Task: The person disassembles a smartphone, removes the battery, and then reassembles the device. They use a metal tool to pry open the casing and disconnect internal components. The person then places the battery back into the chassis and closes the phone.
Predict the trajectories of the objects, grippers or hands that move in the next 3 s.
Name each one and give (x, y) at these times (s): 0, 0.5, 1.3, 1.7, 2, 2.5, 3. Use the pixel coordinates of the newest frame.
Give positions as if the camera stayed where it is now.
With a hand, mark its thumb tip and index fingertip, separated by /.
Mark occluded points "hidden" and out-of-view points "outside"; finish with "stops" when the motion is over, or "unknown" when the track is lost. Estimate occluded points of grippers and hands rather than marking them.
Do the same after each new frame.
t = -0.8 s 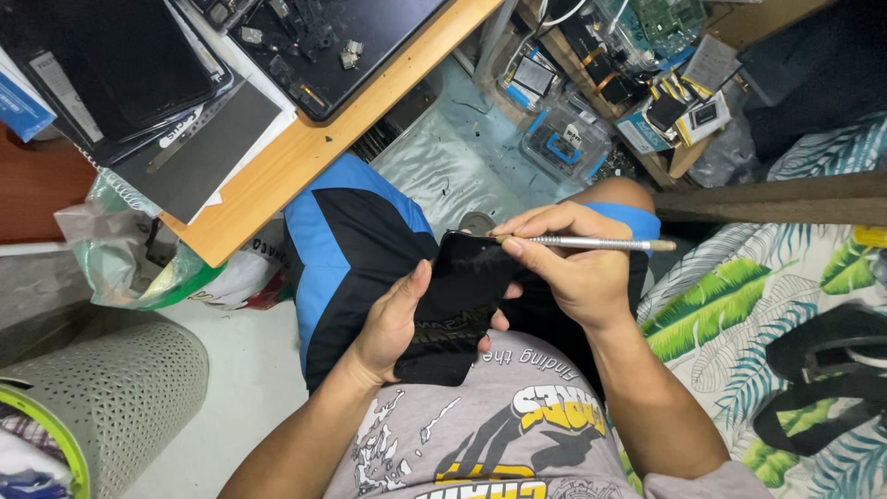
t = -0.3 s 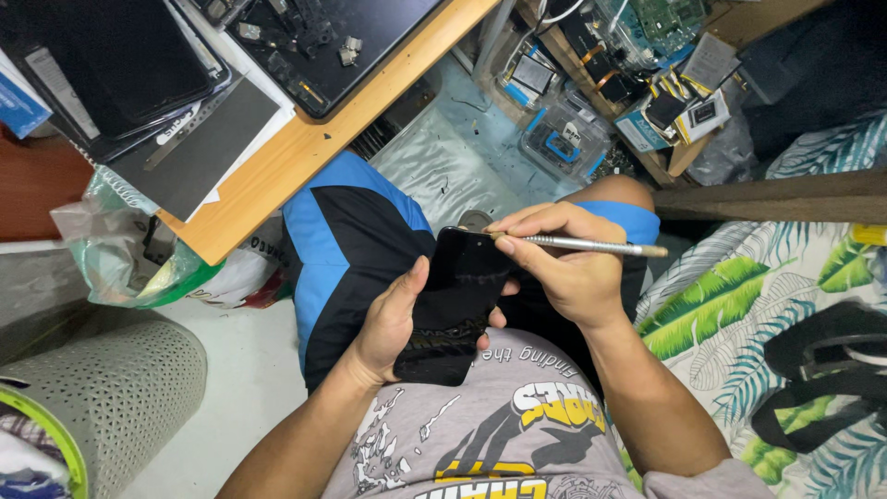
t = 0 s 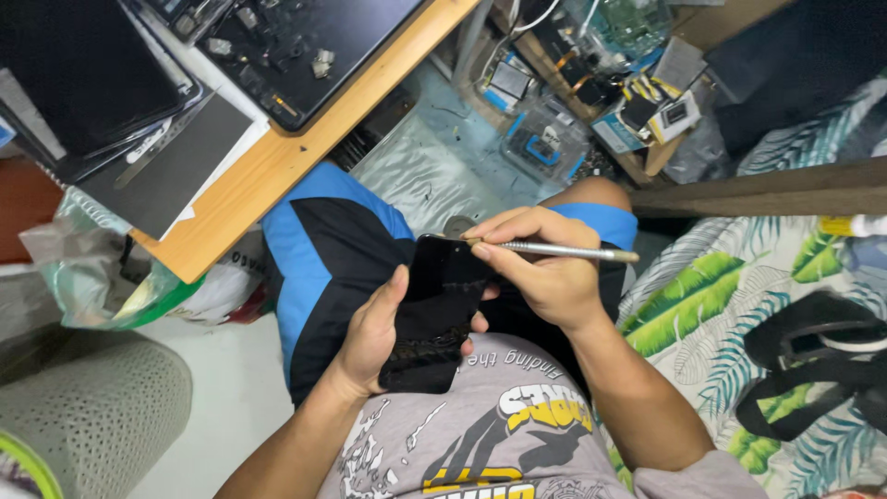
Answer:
silver metal pry tool: (552, 249) (545, 250) (547, 249) (551, 262) (584, 262) (578, 273) (562, 278)
left hand: (400, 262)/(475, 270) (402, 263)/(464, 253) (404, 268)/(463, 260) (401, 262)/(473, 265) (390, 266)/(470, 271) (393, 269)/(472, 270) (387, 272)/(462, 273)
right hand: (485, 248)/(494, 240) (485, 250)/(491, 243) (485, 255)/(492, 247) (486, 255)/(491, 246) (510, 254)/(522, 249) (505, 263)/(515, 258) (497, 263)/(507, 259)

